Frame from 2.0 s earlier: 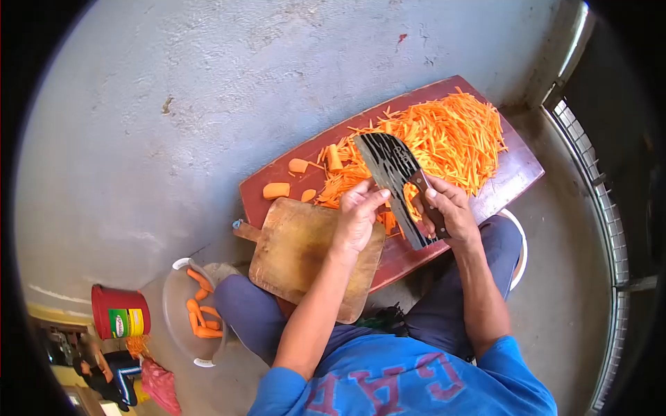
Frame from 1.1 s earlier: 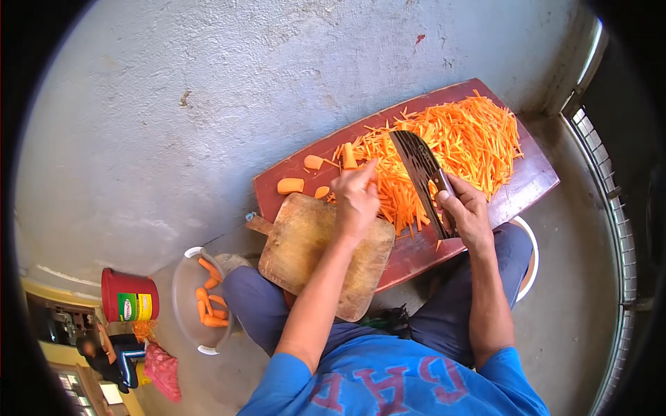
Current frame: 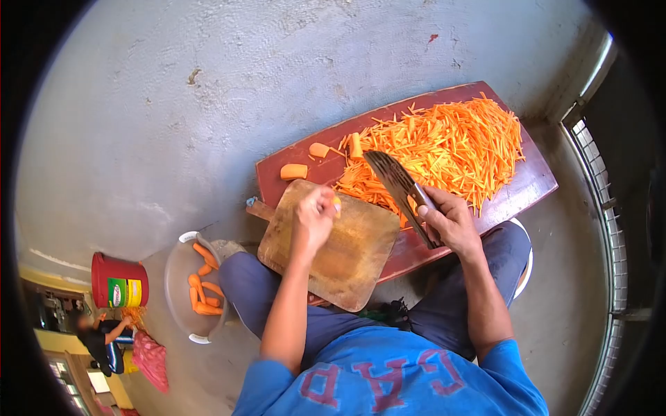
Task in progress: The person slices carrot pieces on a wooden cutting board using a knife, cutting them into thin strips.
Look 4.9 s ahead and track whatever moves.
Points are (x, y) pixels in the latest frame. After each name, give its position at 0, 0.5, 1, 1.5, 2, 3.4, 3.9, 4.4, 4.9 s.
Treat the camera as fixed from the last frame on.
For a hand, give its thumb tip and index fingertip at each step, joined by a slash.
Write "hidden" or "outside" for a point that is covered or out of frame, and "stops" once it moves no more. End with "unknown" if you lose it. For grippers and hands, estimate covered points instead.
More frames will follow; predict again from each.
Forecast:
dark cleaver knife with wooden handle: (400, 190) (349, 238) (344, 262) (332, 247) (339, 259) (334, 255) (340, 258) (415, 193) (407, 197)
small thin carrot slice: (336, 204) (331, 248) (328, 247) (327, 241) (328, 243) (328, 243) hidden hidden hidden
left hand: (337, 205)/(334, 200) (337, 257)/(336, 248) (330, 263)/(336, 250) (328, 262)/(336, 248) (325, 258)/(332, 246) (326, 261)/(328, 255) (310, 250)/(309, 247) (317, 176)/(315, 158) (324, 156)/(319, 145)
right hand: (417, 207)/(409, 192) (368, 264)/(364, 242) (361, 294)/(357, 267) (352, 280)/(350, 254) (356, 290)/(353, 265) (352, 285)/(349, 264) (363, 278)/(361, 259) (428, 216)/(426, 197) (419, 227)/(418, 206)

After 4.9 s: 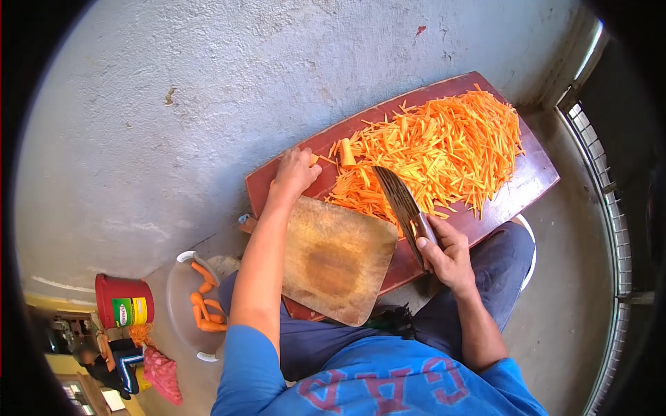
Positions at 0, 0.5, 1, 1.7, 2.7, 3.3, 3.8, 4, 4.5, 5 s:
dark cleaver knife with wooden handle: (404, 208) (385, 229) (352, 275) (341, 282) (337, 281) (325, 270) (328, 272) (322, 270) (326, 275) (317, 268)
short tapered carrot piece: (313, 159) (318, 198) (325, 255) (330, 262) stops
left hand: (315, 165)/(308, 154) (308, 206)/(301, 187) (333, 274)/(333, 256) (330, 281)/(335, 265) (328, 282)/(333, 269) stops
right hand: (418, 241)/(416, 216) (402, 267)/(402, 241) (368, 306)/(367, 277) (359, 314)/(358, 289) (356, 313)/(351, 280) (347, 305)/(343, 280) (350, 303)/(343, 278) (344, 300)/(338, 276) (346, 305)/(339, 282) (338, 297)/(333, 275)

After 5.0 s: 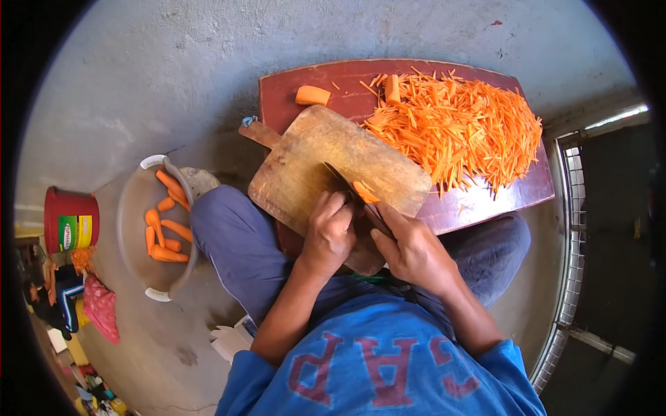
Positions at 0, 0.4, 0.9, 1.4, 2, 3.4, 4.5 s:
dark cleaver knife with wooden handle: (357, 197) (357, 199) (365, 212) (357, 205) (365, 218) (466, 169) (446, 180)
left hand: (348, 216)/(358, 206) (348, 220)/(355, 210) (346, 227)/(350, 218) (347, 229)/(351, 216) (343, 221)/(349, 218) (320, 162)/(302, 141) (397, 102)/(394, 82)
right hand: (377, 237)/(376, 210) (377, 245)/(374, 218) (385, 256)/(382, 227) (377, 249)/(376, 224) (383, 255)/(378, 228) (478, 189)/(473, 175) (460, 216)/(450, 193)

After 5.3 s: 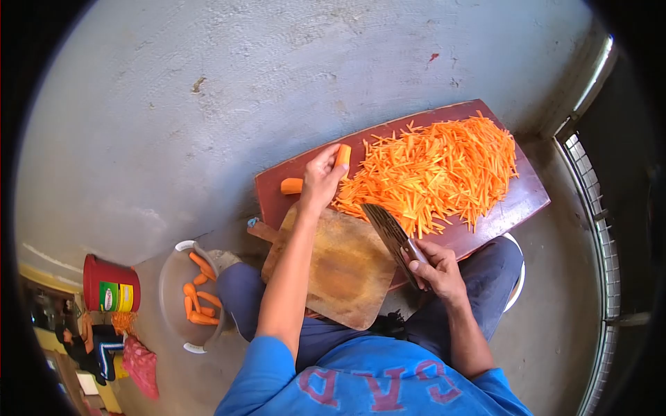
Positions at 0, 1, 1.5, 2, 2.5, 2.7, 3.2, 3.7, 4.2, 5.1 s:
dark cleaver knife with wooden handle: (393, 237) (346, 285) (348, 295) (344, 277) (346, 292) (345, 293) (343, 278) (339, 291) (331, 284) (333, 288)
thick carrot chunk: (342, 158) (331, 277) stops
left hand: (346, 164)/(340, 144) (333, 282)/(329, 274) (331, 282)/(329, 273) (333, 280)/(328, 272) (325, 284)/(327, 276) (324, 285)/(327, 275) (328, 282)/(327, 274) (332, 289)/(326, 277) (332, 286)/(328, 278) (319, 290)/(324, 278)
right hand: (409, 264)/(404, 244) (368, 324)/(368, 291) (374, 337)/(370, 300) (365, 307)/(361, 282) (374, 334)/(369, 297) (373, 334)/(367, 299) (369, 316)/(362, 285) (371, 332)/(363, 297) (360, 320)/(355, 288) (367, 327)/(356, 291)

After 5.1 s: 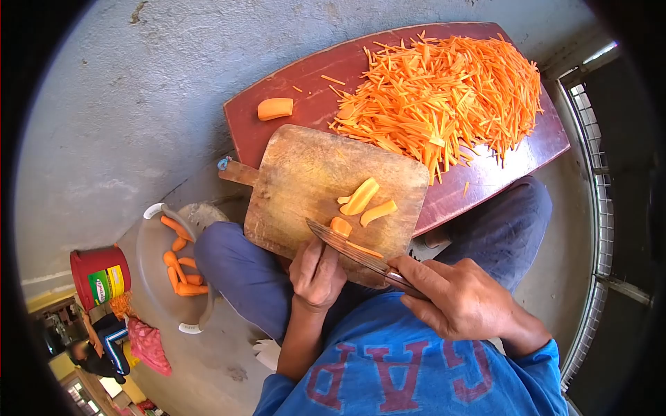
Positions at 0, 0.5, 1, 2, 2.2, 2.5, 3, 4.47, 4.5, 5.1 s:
dark cleaver knife with wooden handle: (356, 255) (354, 234) (352, 246) (348, 237) (349, 240) (346, 241) (347, 234) (352, 220) (353, 222) (343, 245)
thick carrot chunk: (339, 228) (339, 226) (340, 228) (338, 229) (337, 229) (337, 229) (336, 230) (340, 231) (338, 232) (336, 247)
right hand: (409, 305)/(392, 259) (391, 272)/(382, 240) (405, 296)/(387, 254) (394, 284)/(378, 243) (394, 288)/(380, 248) (393, 292)/(379, 249) (388, 278)/(373, 239) (385, 258)/(377, 230) (386, 258)/(378, 230) (377, 278)/(355, 242)

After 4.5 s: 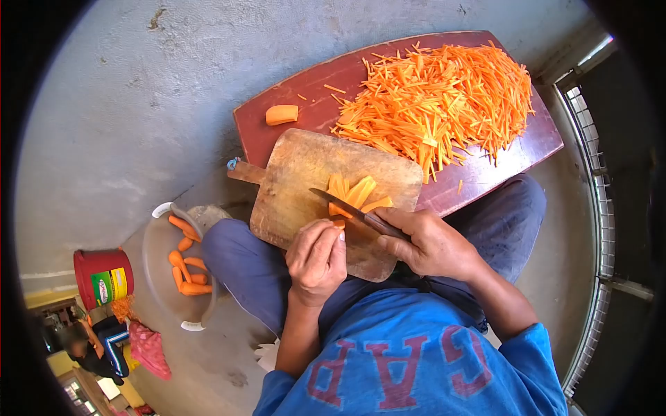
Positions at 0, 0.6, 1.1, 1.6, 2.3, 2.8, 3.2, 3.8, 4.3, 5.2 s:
dark cleaver knife with wooden handle: (352, 211) (342, 232) (350, 235) (345, 228) (341, 225) (340, 229) (341, 230) (349, 222) (334, 233) (346, 242)
thick carrot chunk: (338, 222) (336, 236) (328, 230) stops
left hand: (336, 230)/(337, 224) (329, 237)/(324, 229) (331, 237)/(322, 227) (325, 231)/(317, 219) (324, 231)/(316, 221) (318, 233)/(316, 221) (320, 232)/(316, 221) stops
right hand: (382, 245)/(375, 219) (374, 263)/(353, 230) (380, 273)/(371, 237) (374, 269)/(367, 238) (371, 264)/(359, 231) (378, 275)/(363, 229) (367, 270)/(353, 233) (384, 259)/(372, 227) (364, 278)/(353, 233) (372, 278)/(361, 244)

